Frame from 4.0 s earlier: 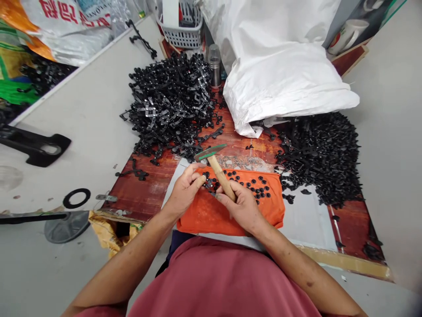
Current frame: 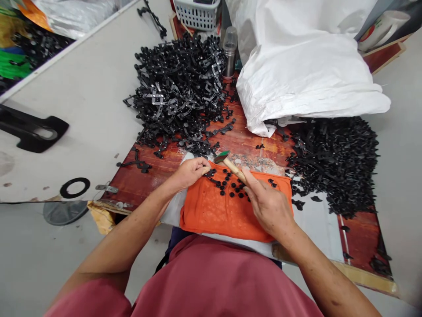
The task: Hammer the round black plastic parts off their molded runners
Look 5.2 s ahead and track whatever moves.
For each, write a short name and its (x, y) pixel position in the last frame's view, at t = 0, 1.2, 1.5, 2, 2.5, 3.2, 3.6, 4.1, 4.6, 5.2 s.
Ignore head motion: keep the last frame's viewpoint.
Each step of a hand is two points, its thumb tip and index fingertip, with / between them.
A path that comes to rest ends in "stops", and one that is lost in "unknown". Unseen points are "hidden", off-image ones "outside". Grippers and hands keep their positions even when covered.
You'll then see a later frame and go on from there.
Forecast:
green-headed hammer with wooden handle: (239, 173) (239, 180) (239, 179) (237, 174) (248, 174) (226, 200) (263, 216) (261, 220) (261, 219) (248, 196)
black plastic runner with round parts: (212, 178) (212, 178) (212, 178) (212, 177) (211, 179) (221, 213) (217, 202) (216, 195) stops
left hand: (211, 170)/(208, 171) (211, 169)/(207, 172) (211, 171)/(208, 172) (211, 170)/(208, 170) (209, 171)/(206, 175) (219, 200)/(218, 200) (212, 192)/(212, 196) (212, 183)/(211, 187) (216, 185)/(214, 190) (215, 185)/(215, 189)
right hand: (247, 189)/(240, 170) (247, 192)/(242, 174) (248, 192)/(242, 173) (245, 189)/(237, 170) (256, 190)/(251, 168) (231, 215)/(237, 224) (263, 231)/(260, 232) (263, 235)/(259, 234) (264, 235)/(260, 236) (258, 215)/(251, 192)

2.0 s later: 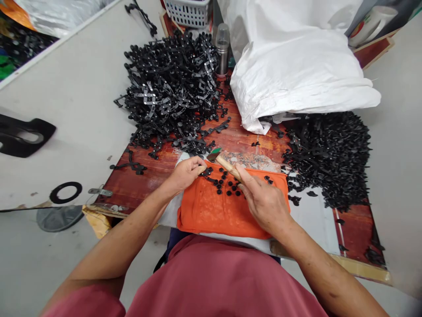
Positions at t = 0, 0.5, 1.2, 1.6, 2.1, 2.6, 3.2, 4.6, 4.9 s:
green-headed hammer with wooden handle: (233, 172) (244, 172) (222, 199) (260, 213) (258, 217) (258, 216) (244, 194) (241, 194) (231, 207)
black plastic runner with round parts: (208, 176) (207, 178) (218, 212) (214, 201) (213, 193) (215, 195) (215, 195) (219, 216) (217, 212)
left hand: (207, 169)/(204, 169) (204, 170)/(202, 174) (215, 199)/(215, 198) (209, 190)/(208, 195) (209, 182)/(208, 186) (212, 184)/(211, 189) (212, 184)/(211, 188) (211, 198)/(199, 180) (218, 202)/(221, 204)
right hand: (241, 187)/(233, 168) (252, 187)/(247, 165) (228, 213)/(234, 222) (260, 227)/(258, 229) (260, 232)/(257, 231) (261, 232)/(258, 233) (254, 212)/(247, 189) (226, 214)/(229, 214) (224, 218)/(226, 222)

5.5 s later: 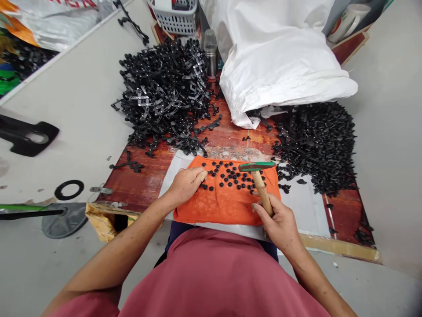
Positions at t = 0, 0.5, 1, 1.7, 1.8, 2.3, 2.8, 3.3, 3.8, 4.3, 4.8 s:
green-headed hammer with wooden handle: (262, 191) (254, 191) (230, 182) (232, 180) (228, 182) (260, 178) (306, 133) (324, 160) (242, 184) (245, 212) (245, 210)
black plastic runner with round parts: hidden hidden hidden hidden hidden hidden hidden (298, 158) (222, 190) (202, 193) (203, 197)
right hand: (255, 204)/(253, 196) (252, 203)/(249, 194) (245, 196)/(236, 177) (243, 194)/(234, 175) (242, 195)/(233, 176) (270, 190)/(265, 187) (312, 145)/(309, 142) (306, 166)/(297, 163) (231, 195)/(227, 188) (252, 224)/(247, 223) (251, 221)/(250, 224)

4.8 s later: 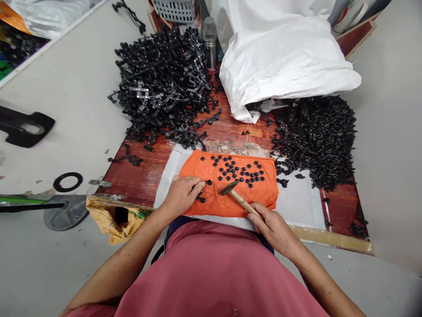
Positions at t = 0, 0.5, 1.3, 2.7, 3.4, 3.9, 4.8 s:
green-headed hammer with wooden handle: (243, 203) (244, 204) (238, 194) (235, 187) (242, 186) (240, 183) (311, 198)
black plastic runner with round parts: (202, 190) (202, 190) (202, 191) (203, 193) (198, 196) (211, 211) (212, 189)
left hand: (204, 183)/(195, 194) (204, 183)/(194, 194) (205, 186)/(197, 196) (205, 185)/(199, 195) (201, 183)/(190, 195) (214, 194)/(205, 209) (215, 178)/(205, 190)
right hand: (249, 214)/(248, 217) (249, 214)/(248, 217) (249, 210)/(240, 190) (240, 203)/(231, 183) (244, 201)/(239, 186) (228, 199)/(229, 197) (309, 212)/(311, 196)

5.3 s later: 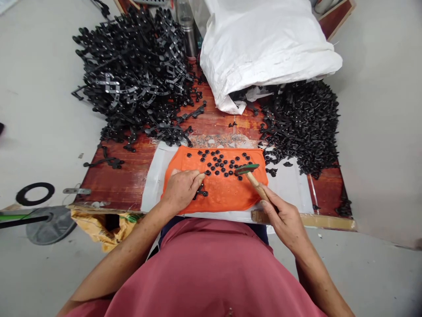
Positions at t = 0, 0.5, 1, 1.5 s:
green-headed hammer with wooden handle: (258, 188) (250, 189) (226, 182) (232, 171)
black plastic runner with round parts: (200, 186) (201, 186) (201, 187) (209, 194)
left hand: (203, 175)/(196, 187) (204, 177)/(196, 188) (205, 176)/(198, 188) (212, 187)/(202, 196)
right hand: (263, 202)/(259, 184) (258, 202)/(251, 184) (242, 195)/(232, 177) (228, 189)/(223, 178)

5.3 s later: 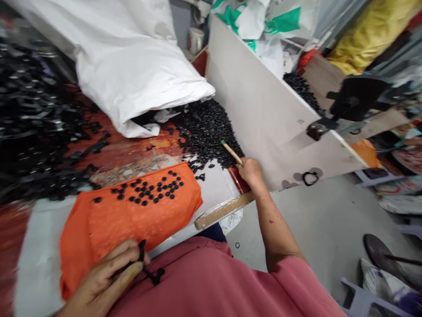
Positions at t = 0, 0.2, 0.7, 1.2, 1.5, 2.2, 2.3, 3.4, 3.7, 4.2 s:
green-headed hammer with wooden handle: (234, 155) (229, 153) (184, 208) (177, 217) (177, 217) (153, 191) (152, 194) (172, 187) (172, 187) (157, 195)
black plastic runner with round parts: hidden (145, 256) (100, 225) (113, 221) (117, 219) (116, 219) (116, 220) (121, 220) stops
right hand: (239, 165)/(239, 164) (232, 162)/(232, 160) (194, 217)/(186, 209) (186, 225)/(177, 217) (186, 225)/(177, 217) (173, 200)/(157, 185) (172, 200)/(156, 186) (185, 196)/(173, 180) (185, 197)/(174, 181) (179, 202)/(161, 187)

